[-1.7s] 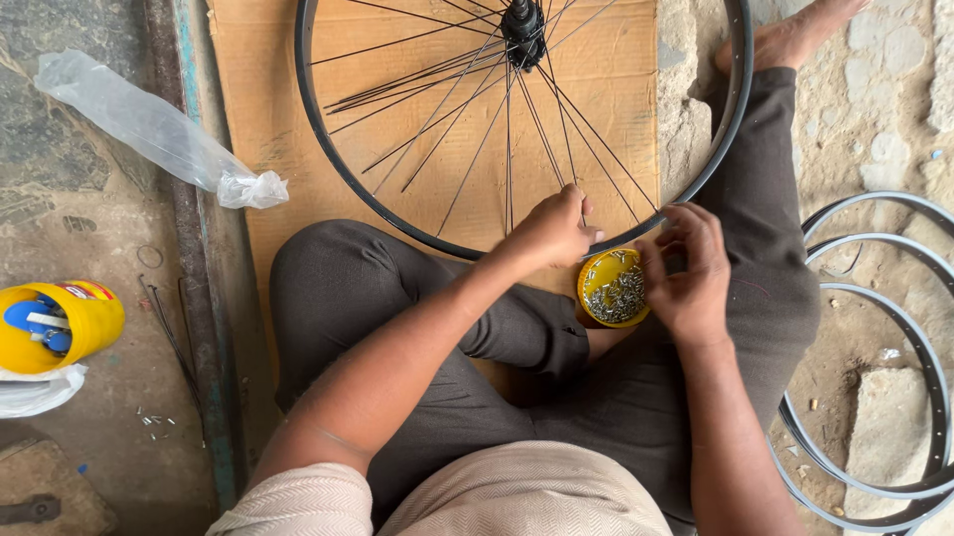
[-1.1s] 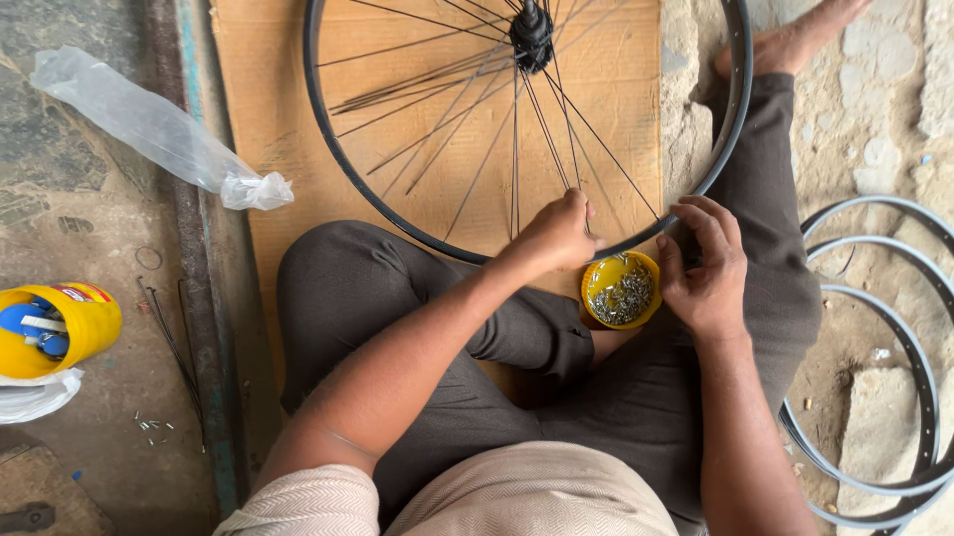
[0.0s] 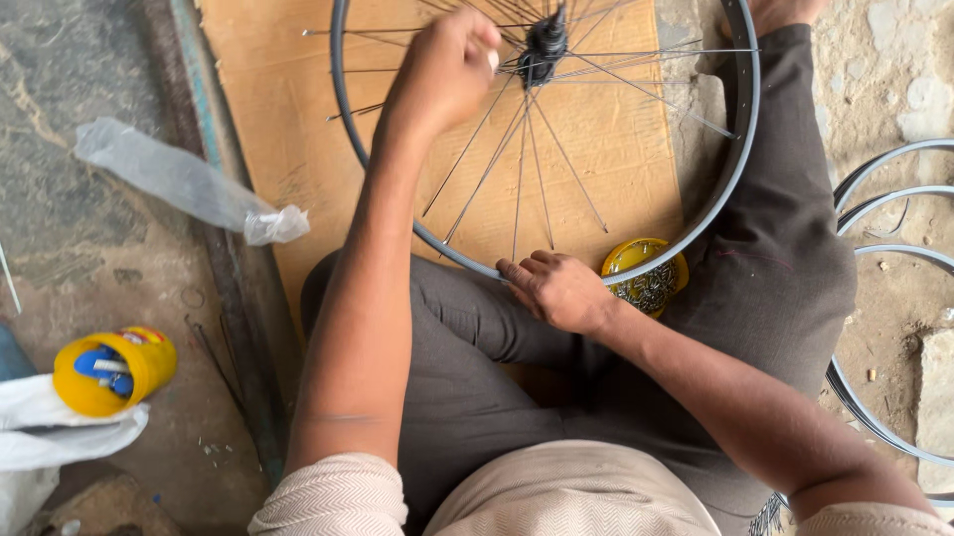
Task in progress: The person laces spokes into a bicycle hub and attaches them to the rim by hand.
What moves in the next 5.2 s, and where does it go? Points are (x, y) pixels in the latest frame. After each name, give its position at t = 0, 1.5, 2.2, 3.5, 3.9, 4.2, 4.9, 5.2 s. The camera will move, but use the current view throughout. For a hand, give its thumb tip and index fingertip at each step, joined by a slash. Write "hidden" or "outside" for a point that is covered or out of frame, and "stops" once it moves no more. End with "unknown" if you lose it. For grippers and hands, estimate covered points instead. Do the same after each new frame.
black bicycle wheel with hub and spokes: (544, 82) (512, 85) (511, 80) (488, 57) (512, 65) (496, 70) (496, 109) (499, 133)
left hand: (478, 51)/(492, 41) (332, 144)/(341, 120) (402, 233)/(408, 195) (510, 115)/(494, 86) (510, 92)/(521, 95) (530, 106)/(535, 116) (539, 100)/(556, 118) (588, 171)/(601, 169)
right hand: (514, 292)/(503, 262) (501, 269)/(493, 245) (496, 249)/(489, 232) (465, 259)/(455, 232) (590, 46)/(598, 19) (533, 81)/(529, 84) (616, 310)/(615, 304) (658, 286)/(667, 282)

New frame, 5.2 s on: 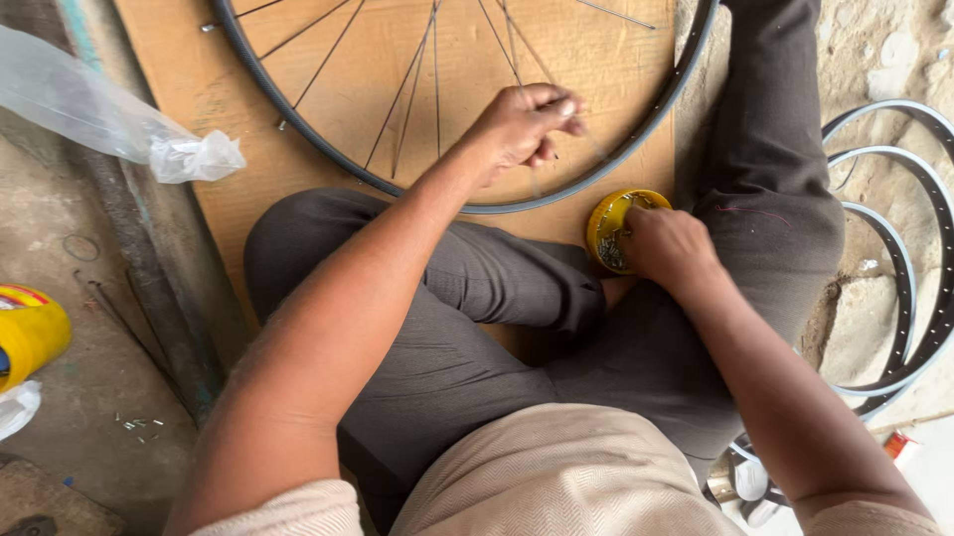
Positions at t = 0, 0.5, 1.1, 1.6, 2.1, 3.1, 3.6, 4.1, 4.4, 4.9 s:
black bicycle wheel with hub and spokes: (470, 57) (466, 83) (464, 92) (467, 86) (463, 72) (465, 82) (464, 78) (463, 74) (460, 80) (452, 70)
small silver spoke nipple: hidden hidden hidden (687, 157) (675, 163) (650, 177) (665, 163) hidden hidden hidden
left hand: (569, 107)/(582, 106) (571, 117)/(579, 124) (576, 121)/(584, 125) (602, 140)/(613, 149) (639, 114)/(650, 129) (632, 129)/(632, 121) (629, 132)/(631, 126) (636, 132)/(628, 127) stops
right hand: (630, 236)/(639, 231) (623, 242)/(632, 239) (632, 214)/(642, 214) (695, 157)/(679, 162) (708, 163)/(708, 172) (656, 172)/(675, 164) (655, 164)/(677, 156) (656, 164)/(688, 146) (672, 159)/(693, 143) (614, 217)/(619, 208)

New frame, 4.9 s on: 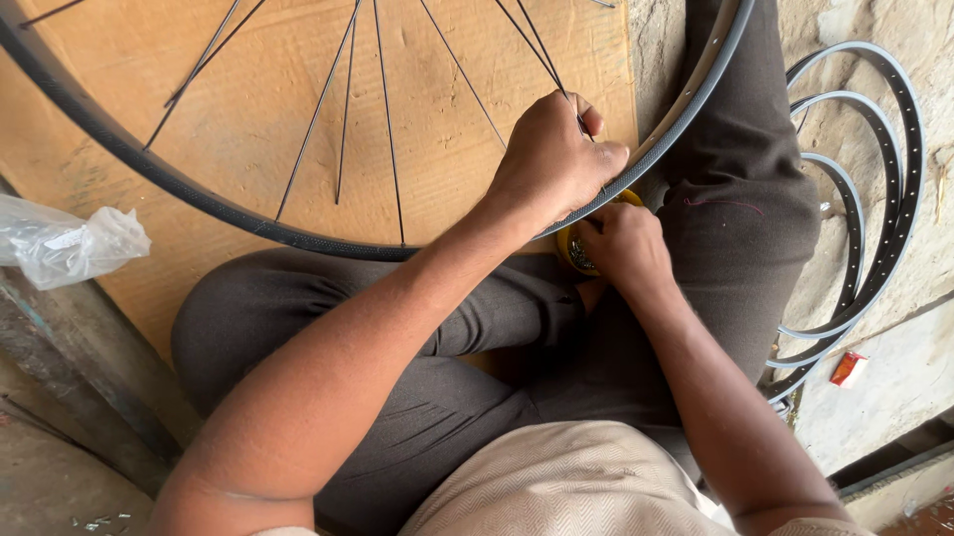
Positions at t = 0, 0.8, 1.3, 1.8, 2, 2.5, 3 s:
black bicycle wheel with hub and spokes: (376, 82) (385, 57) (393, 52) (397, 44) (432, 54) (381, 80) (404, 94)
left hand: (610, 155)/(591, 140) (598, 154)/(572, 143) (599, 155)/(580, 133) (604, 136)/(547, 97) (601, 138)/(557, 130) (616, 108)/(598, 129) (612, 114)/(604, 126)
right hand: (578, 223)/(582, 211) (579, 228)/(584, 225) (594, 219)/(593, 197) (634, 164)/(617, 160) (698, 122)/(689, 116) (655, 175)/(638, 176) (642, 194)/(664, 180)

